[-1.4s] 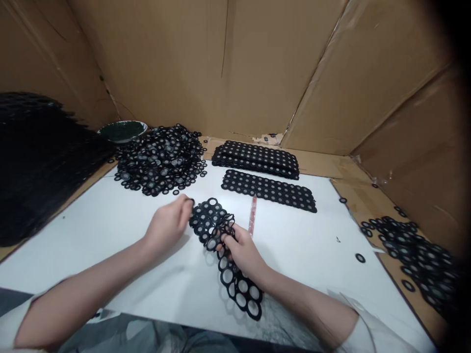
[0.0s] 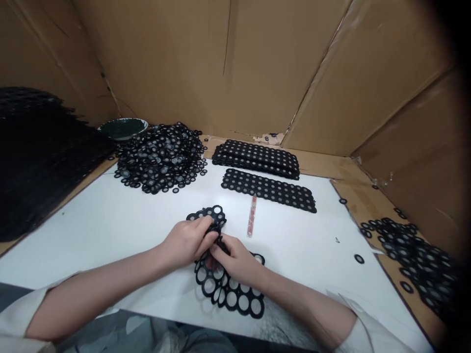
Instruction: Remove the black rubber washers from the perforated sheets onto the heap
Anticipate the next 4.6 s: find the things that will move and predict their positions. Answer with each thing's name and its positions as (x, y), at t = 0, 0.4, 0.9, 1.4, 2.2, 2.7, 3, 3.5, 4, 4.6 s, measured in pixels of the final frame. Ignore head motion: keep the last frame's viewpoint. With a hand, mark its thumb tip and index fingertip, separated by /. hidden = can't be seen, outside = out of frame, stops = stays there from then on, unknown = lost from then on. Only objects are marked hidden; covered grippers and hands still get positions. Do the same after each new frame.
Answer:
black perforated rubber sheet: (219, 269) (219, 268) (217, 263) (218, 270) (218, 264) (221, 266) (221, 266) (220, 259) stops
left hand: (215, 234)/(211, 233) (213, 234)/(214, 234) (184, 199)/(191, 211) (213, 228)/(214, 228) (198, 205)/(200, 217) (208, 217)/(207, 231) (200, 210)/(202, 219) (197, 202)/(198, 215) (178, 190)/(186, 198) (193, 201)/(196, 207)
right hand: (211, 246)/(208, 256) (211, 248)/(207, 256) (215, 246)/(214, 256) (218, 254)/(209, 252) (221, 241)/(215, 246) (221, 238)/(214, 240) (221, 237)/(214, 233) (222, 236)/(212, 232) (225, 242)/(212, 226) (226, 240)/(213, 227)

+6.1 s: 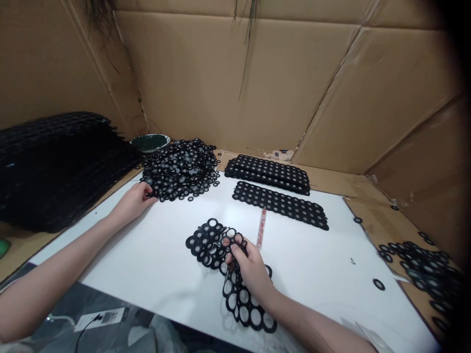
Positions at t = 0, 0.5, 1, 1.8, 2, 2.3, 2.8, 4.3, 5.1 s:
black perforated rubber sheet: (230, 269) (231, 265) (236, 266) (233, 268) (235, 268) (234, 270) (237, 272) (235, 275) (238, 275)
handful of black rubber washers: hidden hidden hidden hidden (206, 210) (201, 205) (193, 197) hidden hidden
left hand: (158, 200)/(151, 195) (158, 196)/(155, 195) (227, 244)/(223, 234) (206, 206)/(207, 212) (208, 212)/(209, 214) (218, 228)/(225, 229) (200, 205)/(205, 209) (224, 236)/(226, 235) (203, 212)/(208, 213)
right hand: (233, 243)/(225, 243) (236, 233)/(230, 245) (239, 231)/(230, 239) (229, 239)/(224, 239) stops

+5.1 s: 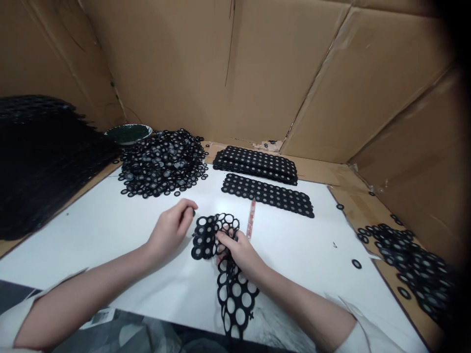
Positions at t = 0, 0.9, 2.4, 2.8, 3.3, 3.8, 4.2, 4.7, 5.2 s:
black perforated rubber sheet: (227, 269) (226, 269) (225, 275) (225, 276) (224, 277) (224, 271) (225, 272) (230, 274) (225, 278)
left hand: (189, 207)/(194, 208) (214, 238)/(214, 236) (211, 239)/(212, 239) (212, 243)/(209, 245) (214, 242)/(213, 244) (214, 236)/(213, 235) (203, 213)/(202, 218) (199, 214)/(204, 214) (217, 241)/(218, 238)

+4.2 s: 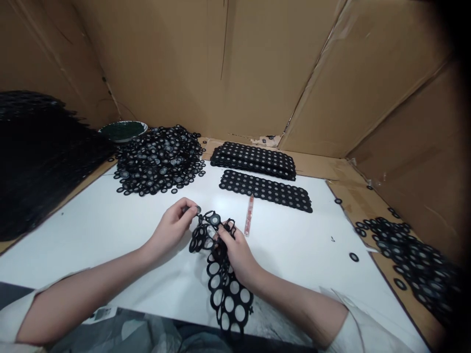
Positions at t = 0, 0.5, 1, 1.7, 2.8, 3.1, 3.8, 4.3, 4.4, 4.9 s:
handful of black rubber washers: (196, 210) (191, 215) hidden hidden hidden hidden (173, 192) hidden hidden hidden
left hand: (199, 210)/(199, 215) (195, 211)/(201, 211) (213, 238)/(215, 234) (202, 224)/(200, 234) (214, 232)/(210, 242) (206, 225)/(203, 236) (180, 196)/(185, 206) (204, 228)/(200, 231) (208, 231)/(202, 234) (192, 216)/(200, 214)
right hand: (221, 224)/(219, 232) (221, 232)/(219, 234) (219, 233)/(215, 238) (216, 231)/(219, 236) (217, 235)/(222, 235) (218, 234)/(223, 231) (219, 229)/(213, 223) (219, 228)/(213, 220) (219, 229)/(212, 221) (225, 226)/(220, 223)

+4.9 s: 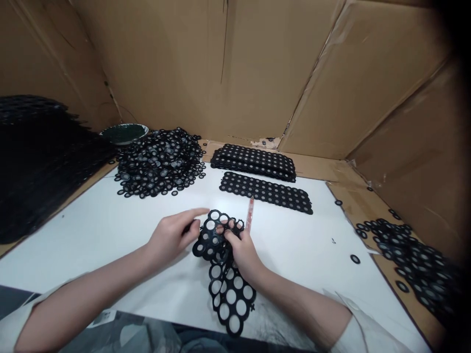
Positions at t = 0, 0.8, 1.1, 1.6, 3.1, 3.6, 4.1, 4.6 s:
black perforated rubber sheet: (224, 269) (229, 267) (228, 266) (225, 268) (226, 268) (227, 272) (226, 273) (220, 259)
handful of black rubber washers: hidden (178, 197) hidden hidden (173, 196) (170, 196) (167, 196) (147, 137)
left hand: (194, 219)/(201, 216) (185, 202)/(187, 212) (202, 233)/(208, 228) (212, 247)/(203, 240) (178, 202)/(185, 209) (212, 244)/(204, 238) (175, 194)/(176, 206) (155, 140)/(153, 138)
right hand: (226, 228)/(221, 225) (228, 223)/(223, 224) (235, 218)/(222, 220) (218, 234)/(222, 228) (221, 232)/(219, 228) (216, 235)/(217, 233) (217, 234)/(219, 236) (215, 235)/(214, 237)

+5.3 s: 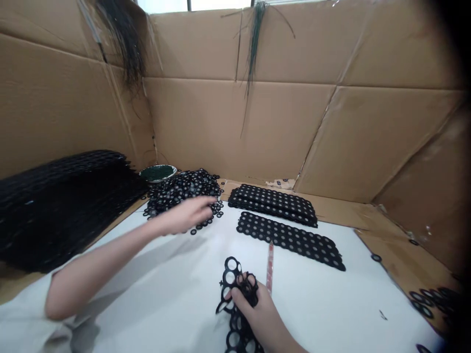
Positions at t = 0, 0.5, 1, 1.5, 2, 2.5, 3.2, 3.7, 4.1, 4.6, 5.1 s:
black perforated rubber sheet: (237, 312) (193, 299) (114, 289) outside outside outside outside outside hidden hidden hidden
black perforated rubber sheet: (289, 238) (289, 238) (289, 238) (289, 238) (289, 238) (289, 238) (289, 238) (289, 238) (296, 235) (297, 234) (311, 258)
red patterned pick tool: (270, 268) (270, 268) (270, 268) (270, 268) (270, 268) (270, 268) (270, 268) (270, 268) (315, 289) (329, 271) (360, 263)
left hand: (207, 212)/(214, 198) (173, 242)/(174, 245) (52, 273)/(64, 269) outside outside outside (89, 185)/(83, 160) (241, 234)/(240, 224) (259, 228)/(256, 210) (259, 231)/(254, 217) (265, 268)/(280, 271)
right hand: (233, 286)/(231, 290) (223, 319)/(224, 288) (223, 273)/(224, 272) (138, 157)/(133, 155) (79, 154)/(80, 145) (93, 162)/(106, 155) (242, 275)/(235, 262) (288, 313)/(287, 300) (296, 302)/(300, 294) (308, 285)/(311, 279) (335, 266)/(342, 239)

